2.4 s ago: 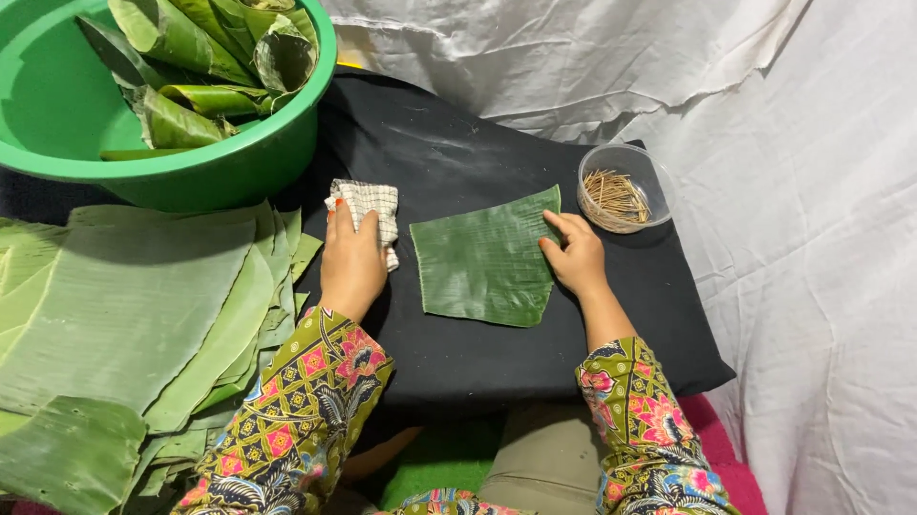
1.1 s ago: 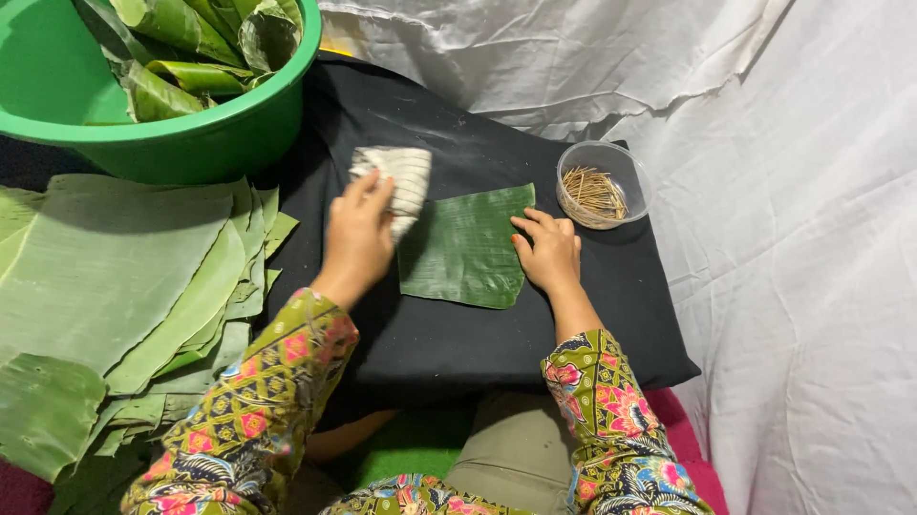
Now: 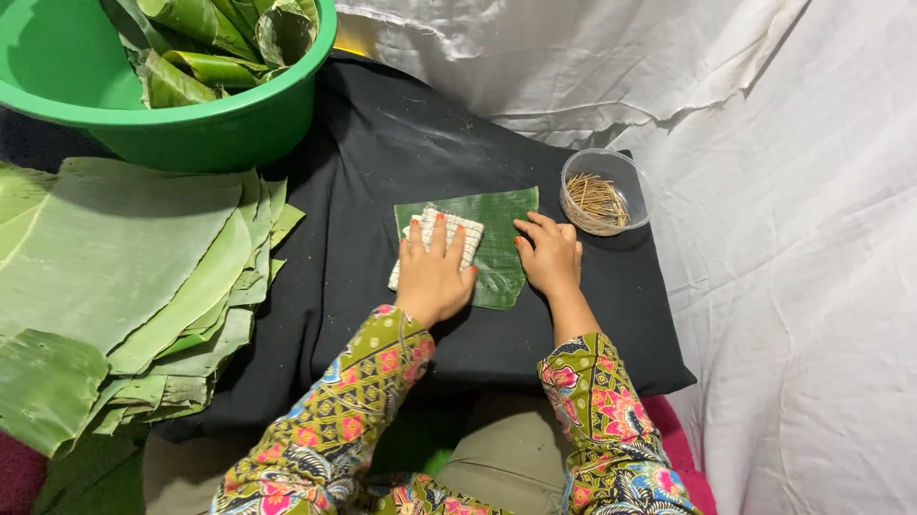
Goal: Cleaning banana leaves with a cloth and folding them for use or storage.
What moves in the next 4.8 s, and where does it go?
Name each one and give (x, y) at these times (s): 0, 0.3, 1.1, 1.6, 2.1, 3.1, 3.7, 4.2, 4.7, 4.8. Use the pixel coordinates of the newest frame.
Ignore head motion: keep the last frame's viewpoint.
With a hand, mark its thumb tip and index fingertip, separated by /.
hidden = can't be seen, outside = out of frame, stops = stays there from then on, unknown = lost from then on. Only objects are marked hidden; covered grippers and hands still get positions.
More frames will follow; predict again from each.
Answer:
white checkered cloth: (437, 250) (419, 244) (432, 236) (469, 246) (420, 228) (420, 230) (464, 243) (429, 238) (390, 221) (389, 227)
left hand: (471, 269)/(457, 234) (438, 256)/(432, 227) (461, 247)/(450, 219) (502, 255)/(490, 223) (449, 235)/(433, 205) (452, 238)/(435, 208) (510, 278)/(486, 229) (447, 263)/(443, 227) (407, 233)/(398, 202) (415, 238)/(399, 206)

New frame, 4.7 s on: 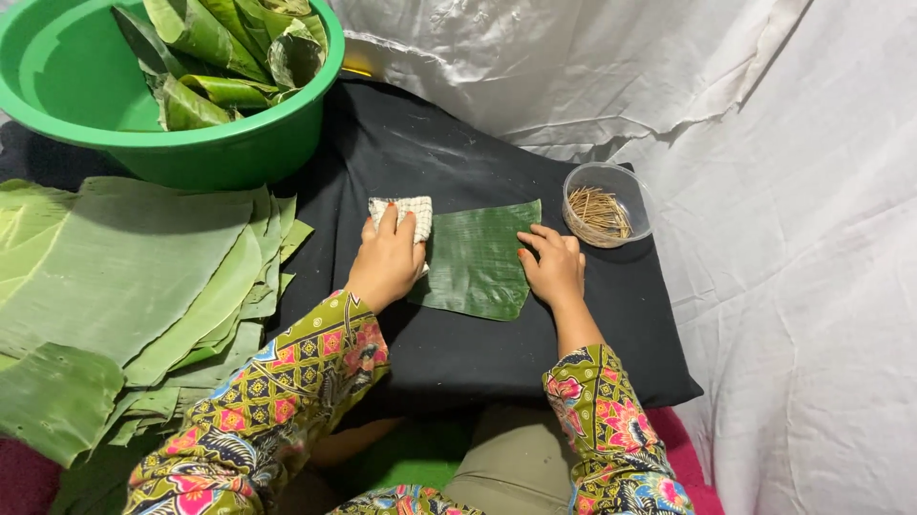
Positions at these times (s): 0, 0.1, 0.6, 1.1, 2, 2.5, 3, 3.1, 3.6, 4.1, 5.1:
white checkered cloth: (401, 233) (401, 239) (430, 256) (433, 253) (490, 247) (452, 247) (501, 232) (475, 235) (487, 245) (449, 254) (449, 260)
left hand: (418, 245)/(409, 215) (426, 250)/(410, 219) (398, 267)/(387, 233) (408, 270)/(395, 234) stops
right hand: (523, 250)/(520, 237) (520, 251)/(517, 238) (523, 253)/(521, 239) (414, 262)/(422, 225) (467, 249)/(485, 218) (426, 255)/(446, 219) (500, 236)/(499, 215) (478, 240)/(475, 219) (477, 250)/(481, 223) (438, 264)/(442, 233) (435, 273)/(443, 240)

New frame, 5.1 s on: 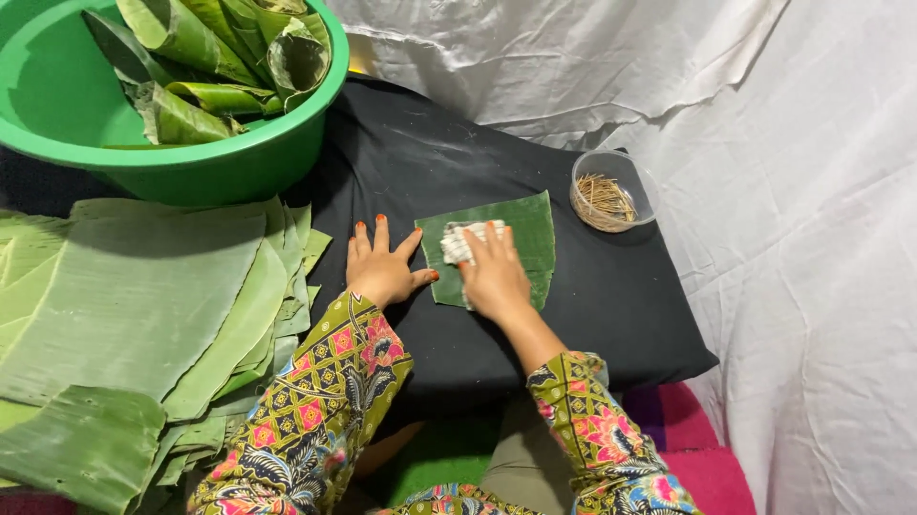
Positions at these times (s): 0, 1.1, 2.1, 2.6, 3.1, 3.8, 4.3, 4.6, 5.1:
white checkered cloth: (474, 253) (451, 236) (457, 240) (520, 233) (482, 254) (628, 273) (637, 280) stops
left hand: (436, 271)/(415, 232) (435, 271)/(412, 233) (434, 273)/(413, 233) (436, 271)/(414, 233) (435, 273)/(413, 233) (438, 311)/(439, 277) (438, 299)/(440, 289) (436, 273)/(442, 268) (432, 270)/(449, 243)
right hand: (464, 267)/(467, 234) (441, 249)/(440, 219) (445, 255)/(452, 222) (515, 247)/(515, 222) (473, 274)/(476, 244) (613, 284)/(620, 259) (556, 281)/(559, 261) (510, 308)/(514, 276) (559, 254)/(549, 249)

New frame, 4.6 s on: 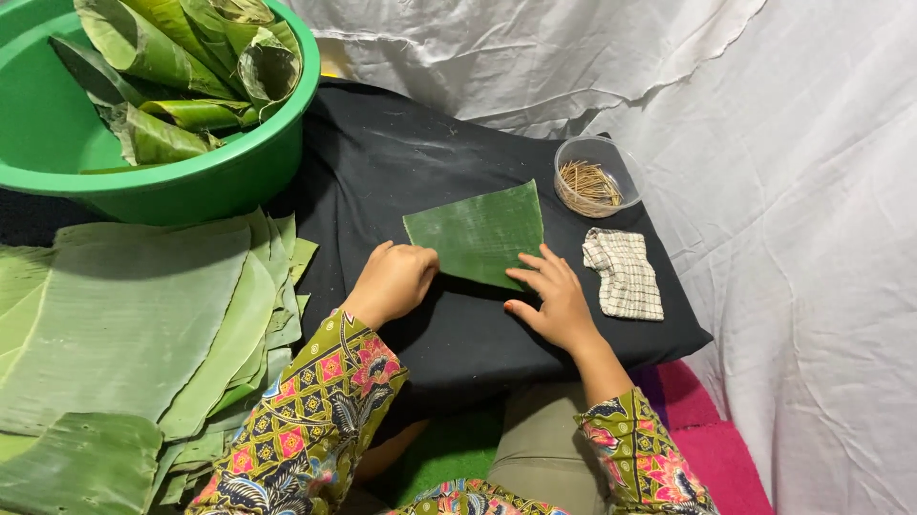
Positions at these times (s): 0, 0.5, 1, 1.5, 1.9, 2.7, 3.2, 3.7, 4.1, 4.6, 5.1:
cut dark green banana leaf piece: (480, 239) (484, 240) (490, 248) (483, 269) (475, 284) (463, 250) (462, 263) (463, 266) (461, 244) (461, 237) (459, 230)
left hand: (428, 274)/(434, 269) (425, 272)/(439, 243) (428, 250)/(429, 245) (416, 262)/(413, 254) (416, 239)/(420, 229) (400, 239)/(400, 239) (410, 256)/(410, 233) (414, 256)/(420, 232) (407, 241)/(414, 217) (395, 239)/(406, 209) (409, 252)/(409, 216)
right hand: (504, 305)/(506, 272) (549, 247)/(538, 243) (533, 192)/(536, 188) (497, 228)/(498, 210) (492, 233)/(486, 210) (503, 223)/(497, 200) (509, 227)/(500, 213) (503, 221)/(499, 208) (537, 193)/(524, 182) (567, 184)/(548, 177) (566, 177)/(511, 183)

